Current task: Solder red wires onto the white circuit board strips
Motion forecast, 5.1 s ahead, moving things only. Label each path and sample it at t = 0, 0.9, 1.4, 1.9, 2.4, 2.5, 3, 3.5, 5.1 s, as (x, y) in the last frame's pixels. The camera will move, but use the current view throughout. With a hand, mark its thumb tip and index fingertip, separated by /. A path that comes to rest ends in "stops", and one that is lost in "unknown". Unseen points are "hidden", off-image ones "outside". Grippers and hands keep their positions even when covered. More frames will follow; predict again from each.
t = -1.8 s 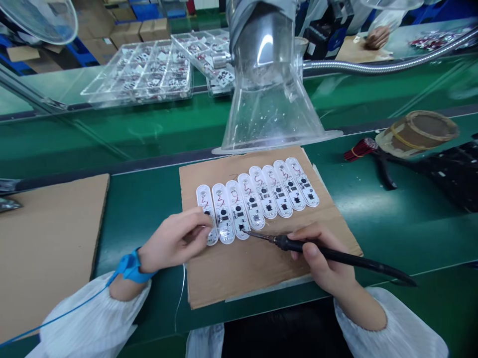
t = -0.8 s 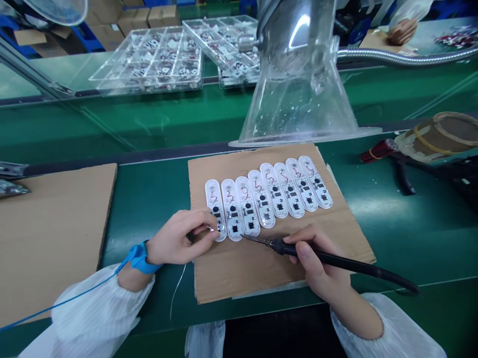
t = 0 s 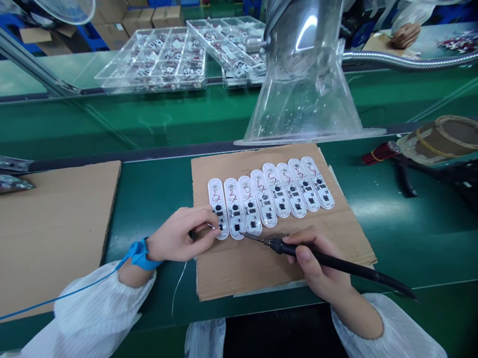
black soldering iron: (314, 256) (304, 257) (292, 257) (291, 257) (290, 257) (290, 257) (285, 259) (283, 260) outside
thin solder wire: (184, 268) (175, 260) (173, 266) (172, 266) (172, 266) (172, 266) (171, 266) (170, 267) (189, 216)
left hand: (216, 228)/(217, 232) (201, 219)/(199, 224) (206, 222)/(203, 227) (205, 223)/(203, 227) (204, 223)/(202, 228) (204, 223)/(202, 228) (203, 226)/(202, 229) (202, 227)/(200, 230) (186, 216)/(187, 215)
right hand: (292, 247)/(284, 243) (293, 252)/(283, 242) (276, 248)/(270, 244) (276, 249)/(269, 244) (273, 252)/(267, 244) (272, 253)/(266, 245) (267, 259)/(261, 247) (265, 264)/(259, 248) outside

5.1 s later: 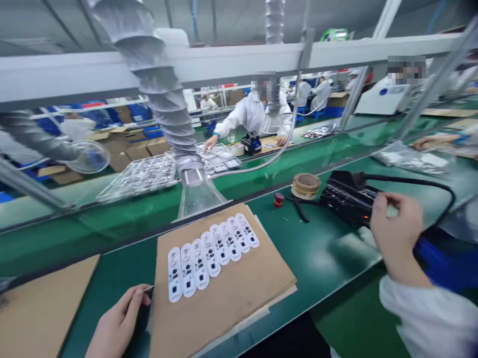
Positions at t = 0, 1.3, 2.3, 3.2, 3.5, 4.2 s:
thin solder wire: (149, 288) (114, 333) (165, 290) stops
brown cardboard work sheet: (217, 278) (191, 223) (191, 253) stops
row of white circuit board strips: (213, 254) (178, 190) (135, 180) stops
left hand: (144, 287)/(149, 289) (149, 226)/(150, 234) (199, 232)/(203, 235) (198, 234)/(200, 240) stops
right hand: (368, 196)/(362, 199) (236, 204)/(238, 201) (200, 240)/(206, 244) stops

